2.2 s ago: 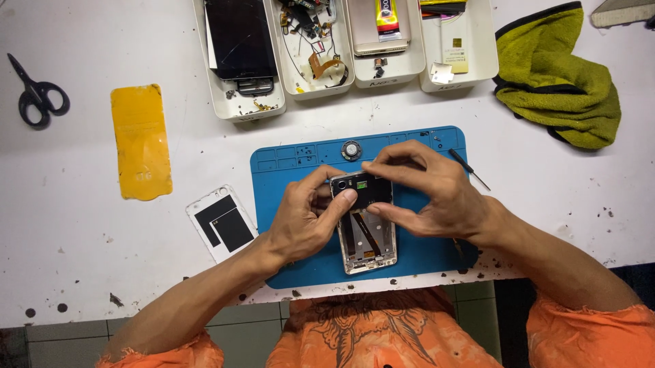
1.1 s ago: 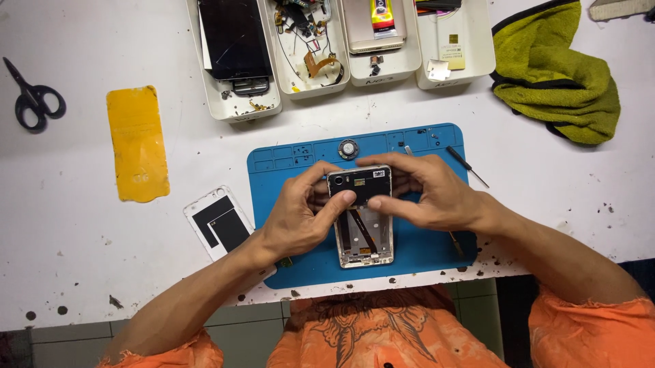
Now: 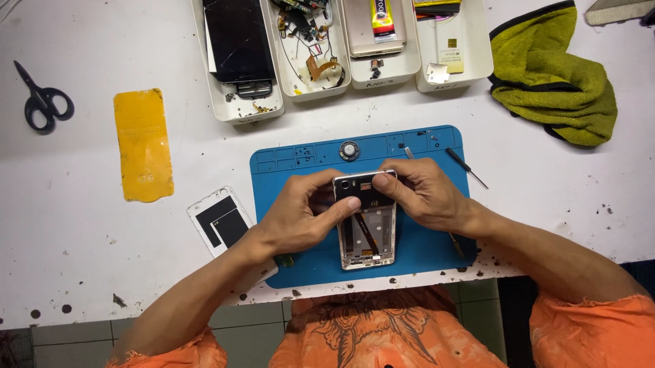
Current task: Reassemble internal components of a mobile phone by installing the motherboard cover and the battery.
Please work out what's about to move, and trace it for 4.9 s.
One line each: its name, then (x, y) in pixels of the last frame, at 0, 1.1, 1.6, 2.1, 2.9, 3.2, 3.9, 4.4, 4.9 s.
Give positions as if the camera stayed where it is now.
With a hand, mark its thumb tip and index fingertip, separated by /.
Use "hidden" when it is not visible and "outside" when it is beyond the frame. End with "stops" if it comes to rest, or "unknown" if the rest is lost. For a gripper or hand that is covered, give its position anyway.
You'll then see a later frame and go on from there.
black motherboard cover: (365, 191) (360, 179) stops
left hand: (357, 196)/(362, 196) (349, 184)/(353, 173) (343, 199)/(341, 163) (338, 205)/(343, 164) (328, 193)/(339, 197) (330, 199)/(341, 197) (254, 156)/(271, 147) (223, 230)/(215, 173) (333, 208)/(342, 195)
right hand: (377, 172)/(376, 196) (377, 181)/(362, 161) (371, 198)/(373, 161) (376, 193)/(373, 172) (388, 185)/(378, 182) (388, 186)/(379, 187) (388, 195)/(379, 179) (384, 192)/(377, 176) (385, 197)/(377, 188)

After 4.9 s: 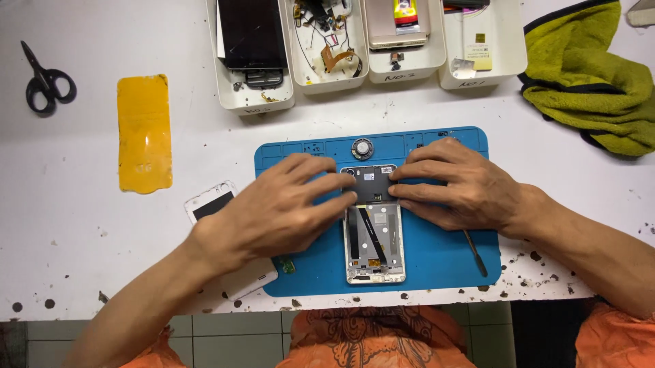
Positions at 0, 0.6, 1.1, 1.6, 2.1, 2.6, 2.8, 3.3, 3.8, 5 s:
black motherboard cover: (369, 184) (370, 184) (369, 184) (370, 181) (369, 186) (373, 184) (383, 178) (423, 145) (434, 154) (372, 185)
left hand: (341, 209)/(352, 195) (349, 213)/(353, 202) (348, 198)/(355, 187) (347, 193)/(354, 178) (349, 201)/(357, 175) (353, 199)/(354, 181) (343, 198)/(338, 187) (355, 219)/(363, 202) (343, 195)/(349, 185) (355, 210)/(357, 178)
right hand: (400, 201)/(391, 190) (401, 199)/(391, 189) (394, 193)/(385, 179) (396, 188)/(386, 175) (393, 197)/(381, 171) (394, 197)/(385, 163) (405, 190)/(398, 154) (437, 169)/(442, 124) (448, 181)/(451, 133) (404, 186)/(402, 139)

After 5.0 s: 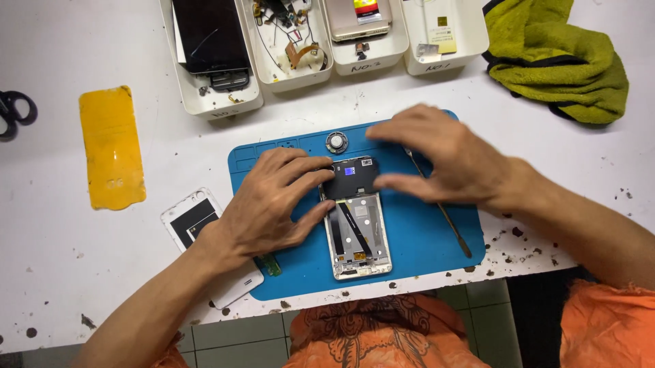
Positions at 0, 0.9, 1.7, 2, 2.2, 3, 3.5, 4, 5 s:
black motherboard cover: (350, 179) (343, 178) (334, 163) stops
yellow-edged Polytron battery: hidden hidden (360, 231) (362, 228) (352, 231) (346, 231) (347, 230) stops
left hand: (334, 205)/(332, 173) (325, 197)/(328, 170) (320, 187)/(310, 158) (318, 184)/(307, 157) (318, 185)/(308, 157) (317, 186)/(311, 161) (317, 187)/(311, 160) (324, 246)/(315, 213) (332, 250)/(326, 230)
right hand: (380, 176)/(373, 129) (472, 126)/(473, 34) (357, 266)/(361, 193) (361, 265)/(360, 188) (352, 270)/(353, 192) (358, 268)/(355, 205) (362, 271)/(359, 214) (367, 267)/(361, 204) (367, 253)/(366, 210)

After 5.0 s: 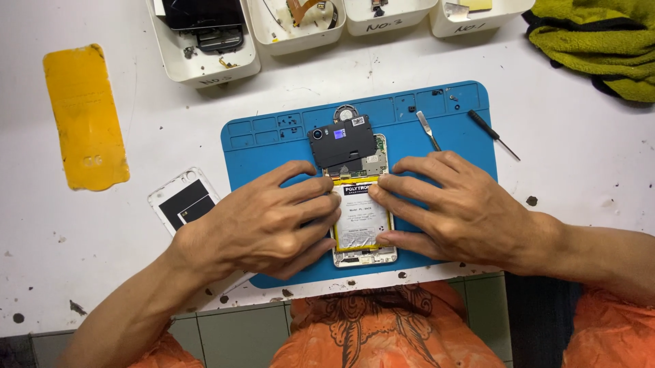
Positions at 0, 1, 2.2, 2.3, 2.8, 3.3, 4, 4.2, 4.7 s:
black motherboard cover: (342, 142) (342, 142) (342, 142) (342, 142) (345, 140) (246, 181) (249, 191) stops
yellow-edged Polytron battery: (361, 214) (360, 215) (376, 188) (393, 169) (412, 167) (407, 154) (402, 165) (386, 158) (380, 156)
left hand: (340, 240)/(333, 216) (332, 222)/(328, 213) (327, 202)/(316, 199) (326, 186)/(316, 173) (317, 166)/(318, 125) (222, 207)/(215, 165) (381, 197)/(382, 139) (370, 180)/(356, 160) (370, 185)/(352, 159)
right hand: (378, 241)/(379, 195) (385, 241)/(378, 188) (392, 159)/(390, 147) (408, 137)/(406, 126) (416, 136)/(404, 115) (411, 148)/(398, 109) (412, 153)/(402, 122) (399, 193)/(389, 143) (404, 178)/(395, 151)

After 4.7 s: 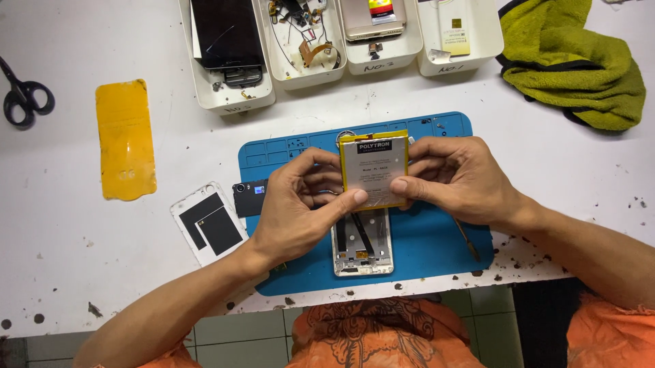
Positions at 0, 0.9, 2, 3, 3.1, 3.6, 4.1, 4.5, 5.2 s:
yellow-edged Polytron battery: (375, 171) (361, 181) (376, 179) (376, 181) (374, 182) (378, 177) (378, 181) (398, 148) (291, 135)
left hand: (366, 194)/(350, 173) (356, 208)/(374, 160) (366, 179)/(386, 170) (349, 180)/(358, 143) (343, 172)/(357, 146) (352, 191)/(359, 140) (340, 170)/(353, 151) (343, 171)/(351, 153) (282, 148)/(282, 123)
right hand: (396, 190)/(389, 168) (385, 227)/(374, 166) (392, 184)/(384, 165) (398, 179)/(389, 174) (397, 180)/(388, 175) (400, 174)/(390, 172) (400, 178)/(396, 178) (418, 155)/(405, 136) (365, 265)/(360, 224)

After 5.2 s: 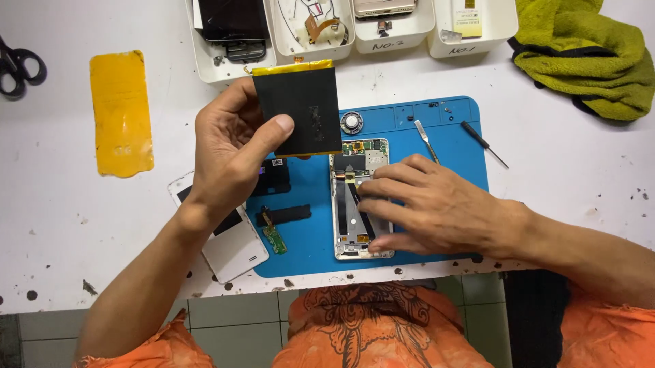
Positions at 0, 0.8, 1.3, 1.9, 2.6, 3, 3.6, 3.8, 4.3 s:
yellow-edged Polytron battery: (298, 109) (298, 108) (334, 134) (367, 182) (361, 211) (377, 219) (396, 180) stops
left hand: (288, 122)/(288, 96) (288, 121)/(290, 99) (327, 153)/(319, 124) (350, 186)/(354, 144) (353, 191)/(373, 129) (365, 225)/(366, 125) (345, 274)/(374, 148) (344, 273)/(375, 151) (344, 273)/(372, 144)
right hand: (367, 247)/(364, 206) (367, 268)/(343, 212) (383, 199)/(375, 165) (376, 224)/(372, 149) (362, 238)/(359, 174) (380, 250)/(382, 182) (394, 221)/(407, 138) stops

